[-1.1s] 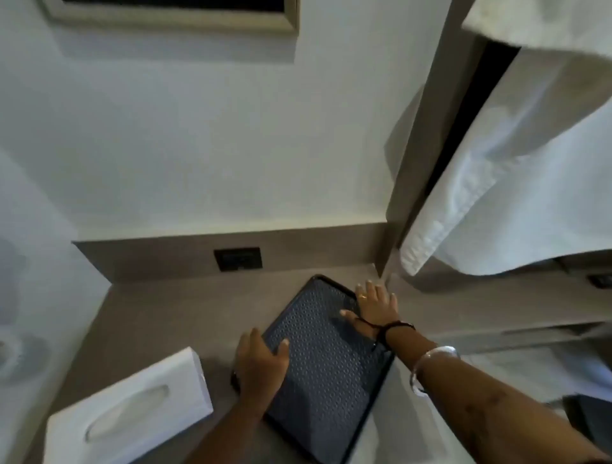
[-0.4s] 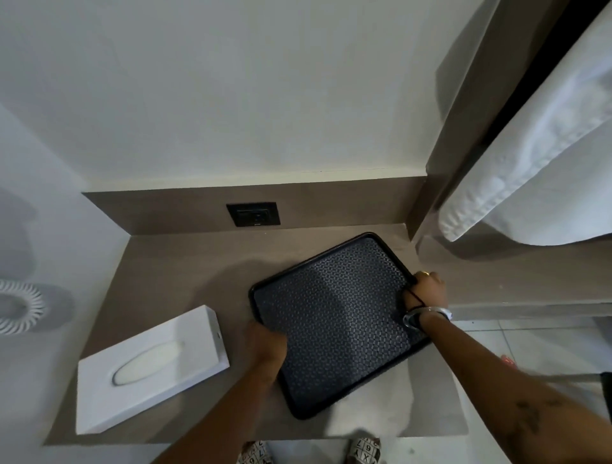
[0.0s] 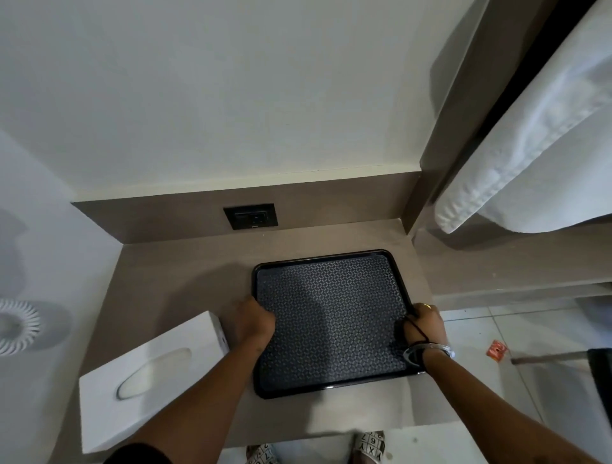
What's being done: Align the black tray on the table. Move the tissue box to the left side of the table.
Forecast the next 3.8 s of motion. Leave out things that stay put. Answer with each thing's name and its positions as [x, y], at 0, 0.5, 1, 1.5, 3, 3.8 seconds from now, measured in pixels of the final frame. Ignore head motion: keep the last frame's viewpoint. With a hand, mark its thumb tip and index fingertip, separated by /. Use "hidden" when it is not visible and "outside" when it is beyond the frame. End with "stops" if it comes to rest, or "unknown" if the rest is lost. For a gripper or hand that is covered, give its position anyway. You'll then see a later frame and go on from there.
black textured tray: [333, 320] [326, 322] [327, 320] [324, 301] [320, 274] [320, 274]
white tissue box: [154, 375] [154, 375] [154, 375] [154, 375] [156, 372] [144, 319]
left hand: [261, 311]/[264, 317] [271, 320]/[253, 308] [333, 400]/[312, 362] [329, 377]/[309, 342] [188, 410]/[169, 324] [182, 311]/[124, 292]
right hand: [410, 320]/[407, 320] [404, 323]/[410, 317] [342, 396]/[362, 351] [336, 370]/[356, 329] [252, 419]/[252, 365] [240, 414]/[249, 366]

